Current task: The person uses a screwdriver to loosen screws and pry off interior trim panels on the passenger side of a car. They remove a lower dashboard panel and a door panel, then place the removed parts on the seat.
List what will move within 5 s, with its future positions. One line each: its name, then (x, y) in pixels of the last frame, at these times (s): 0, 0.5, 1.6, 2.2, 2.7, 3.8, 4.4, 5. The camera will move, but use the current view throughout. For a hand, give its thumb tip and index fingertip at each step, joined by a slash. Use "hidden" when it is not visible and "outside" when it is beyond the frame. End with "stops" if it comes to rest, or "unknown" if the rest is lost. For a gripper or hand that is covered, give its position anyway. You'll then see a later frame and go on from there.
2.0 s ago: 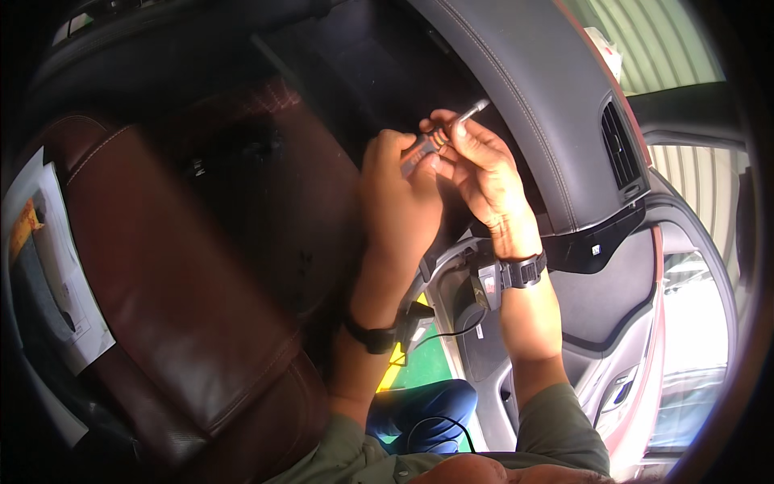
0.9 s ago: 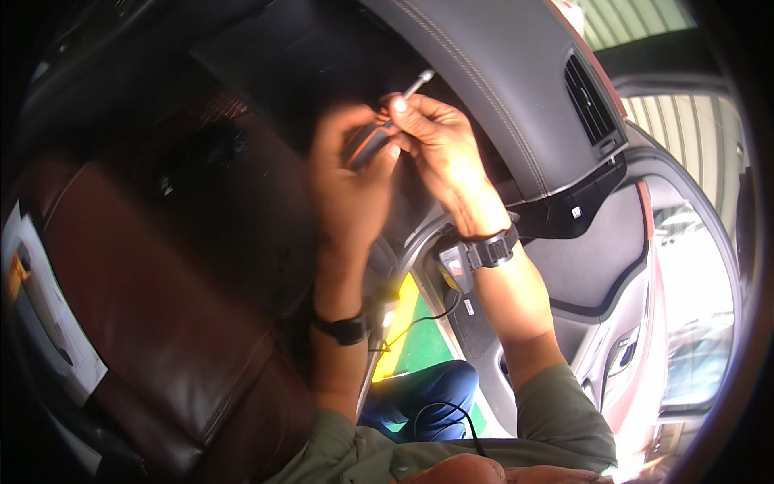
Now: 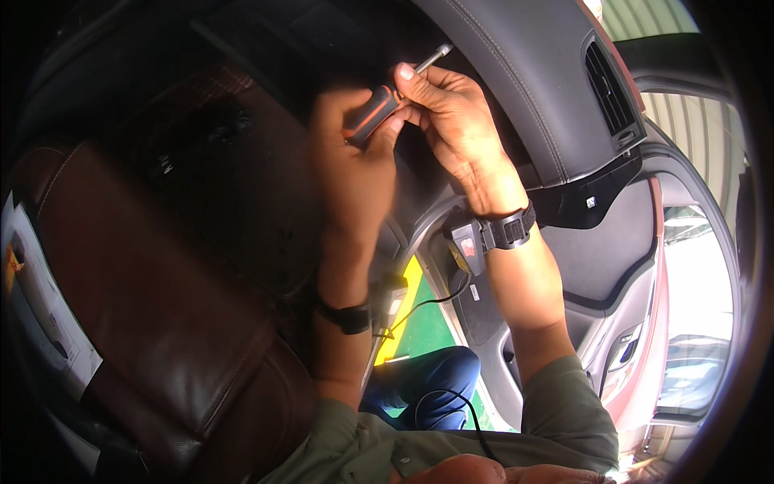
orange and gray socket screwdriver: (397, 97) (399, 87) (396, 89) (405, 91) (405, 93) (403, 94) (297, 168) (255, 212)
left hand: (387, 104)/(374, 100) (389, 100)/(371, 98) (391, 103)/(372, 91) (388, 103)/(377, 106) (385, 123)/(368, 120) (379, 121)/(372, 113) (252, 218)/(266, 198) (232, 239)/(247, 221)
right hand: (402, 70)/(388, 77) (415, 72)/(399, 79) (400, 70)/(388, 80) (419, 67)/(402, 72) (423, 63)/(402, 62) (414, 45)/(426, 72) (358, 293)/(358, 298) (291, 264)/(282, 254)

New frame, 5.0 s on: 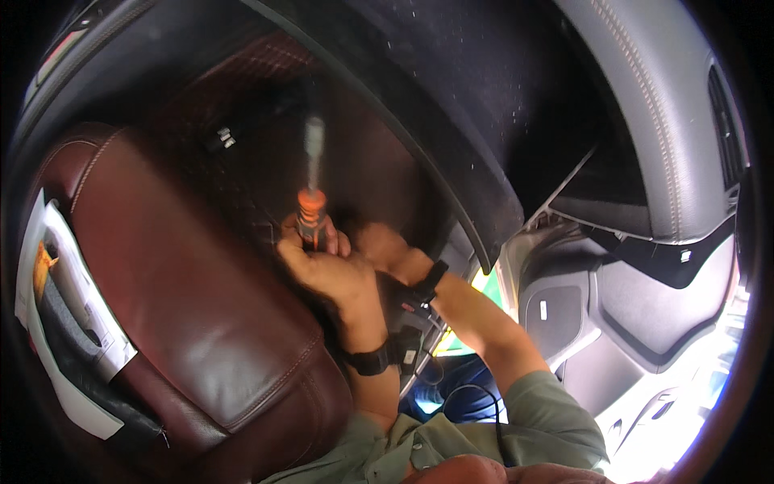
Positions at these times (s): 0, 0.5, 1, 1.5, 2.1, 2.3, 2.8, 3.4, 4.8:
orange and gray socket screwdriver: (312, 200) (357, 218) (406, 210) (393, 205) (425, 196) (428, 198) (426, 207) (377, 175) hidden
small dark screw: hidden hidden (495, 158) hidden hidden hidden (533, 117) outside hidden
left hand: (284, 228)/(303, 208) (297, 228)/(323, 223) (329, 224)/(349, 230) (319, 222)/(335, 226) (376, 202)/(379, 213) (395, 208)/(390, 210) (389, 232)/(410, 202) (360, 226)/(369, 159) outside
right hand: (354, 245)/(346, 232) (510, 251)/(507, 221) (515, 143)/(492, 117) (499, 125)/(477, 129) (552, 121)/(525, 119) (554, 127)/(524, 116) (549, 257)/(561, 162) (395, 293)/(396, 283) (416, 296)/(416, 293)

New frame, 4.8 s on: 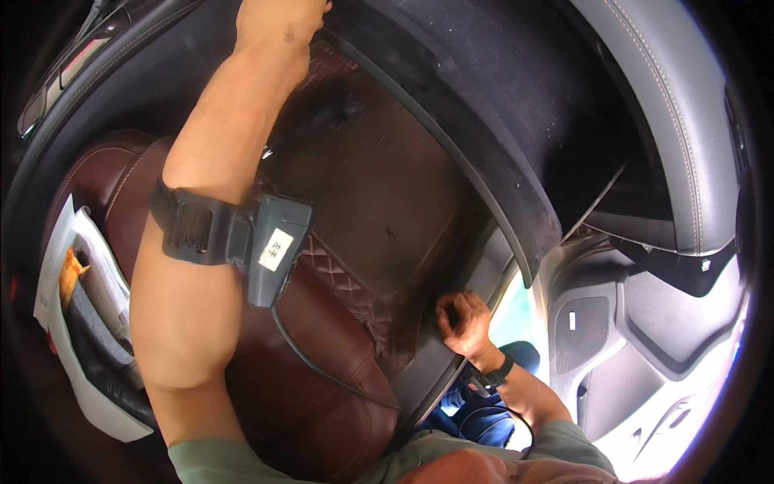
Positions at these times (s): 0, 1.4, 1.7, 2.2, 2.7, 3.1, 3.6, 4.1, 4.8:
left hand: outside/(342, 2) outside outside outside outside/(298, 0) outside outside outside outside
right hand: (445, 311)/(446, 308) (489, 361)/(488, 355) (438, 18)/(438, 19) (421, 16)/(411, 19) outside outside outside stops

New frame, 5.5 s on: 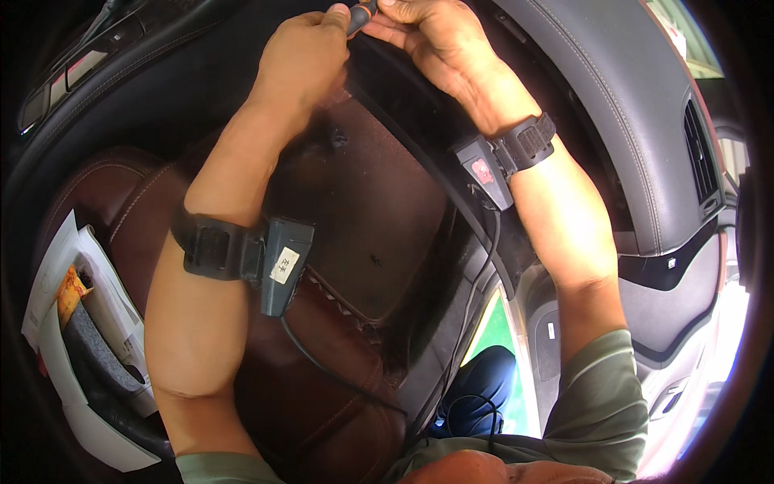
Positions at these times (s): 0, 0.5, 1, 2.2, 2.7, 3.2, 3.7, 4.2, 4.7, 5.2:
orange and gray socket screwdriver: (366, 8) (359, 15) (358, 19) (347, 34) (345, 27) (344, 19) (347, 18) (358, 24) (356, 33) (354, 43)
left hand: (354, 14)/(350, 34) (343, 15)/(344, 45) (345, 12)/(356, 39) (370, 1)/(370, 19) (378, 10)/(376, 11) (377, 16)/(369, 12) (358, 18)/(349, 8) (349, 20)/(346, 20) (352, 8)/(355, 15) outside/(368, 16)
right hand: outside outside outside outside outside outside outside (355, 4)/(353, 4) (364, 0)/outside outside/(377, 0)

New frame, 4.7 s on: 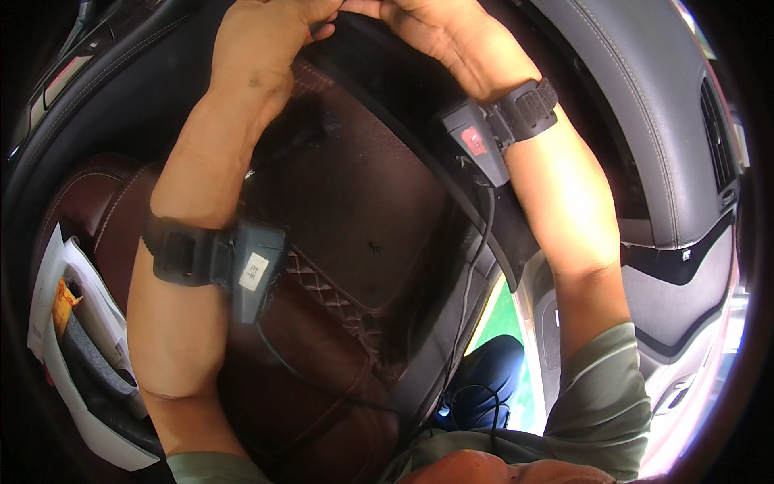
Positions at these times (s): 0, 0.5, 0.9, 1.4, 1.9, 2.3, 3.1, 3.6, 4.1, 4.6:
orange and gray socket screwdriver: (331, 9) (328, 19) outside outside outside outside outside (320, 6) (318, 13) (316, 12)
left hand: outside outside outside outside/(329, 7) outside outside outside outside outside outside/(343, 13)

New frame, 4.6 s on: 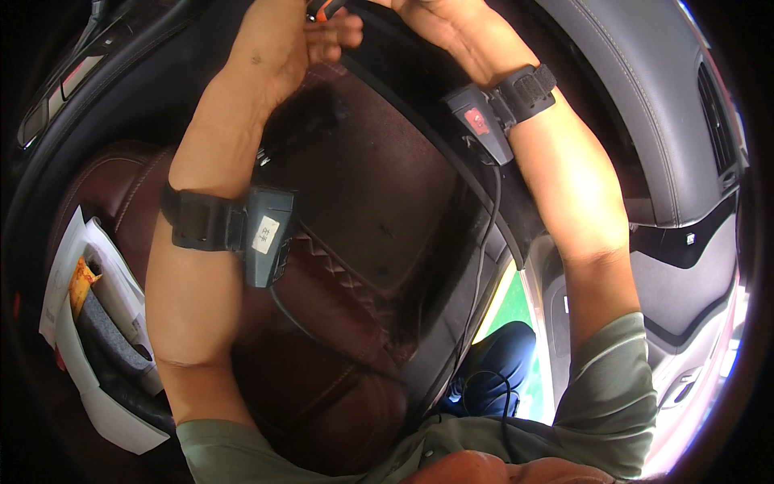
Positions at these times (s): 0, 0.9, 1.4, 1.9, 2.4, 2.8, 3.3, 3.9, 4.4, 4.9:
orange and gray socket screwdriver: (327, 7) (336, 5) (342, 4) outside outside outside outside outside outside outside
dark glove box lid: (426, 106) (426, 106) (426, 106) (426, 106) (426, 106) (426, 106) (426, 106) (426, 106) (426, 106) (458, 114)
left hand: outside/(352, 7) outside/(346, 12) outside/(350, 4) outside/(345, 6) outside (341, 5)/(342, 23) (348, 17)/(326, 20) (347, 21)/(347, 18) (328, 27)/(319, 5) (291, 19)/(283, 1)
right hand: outside outside outside outside outside outside outside outside (474, 288)/(472, 275) (498, 234)/(497, 213)

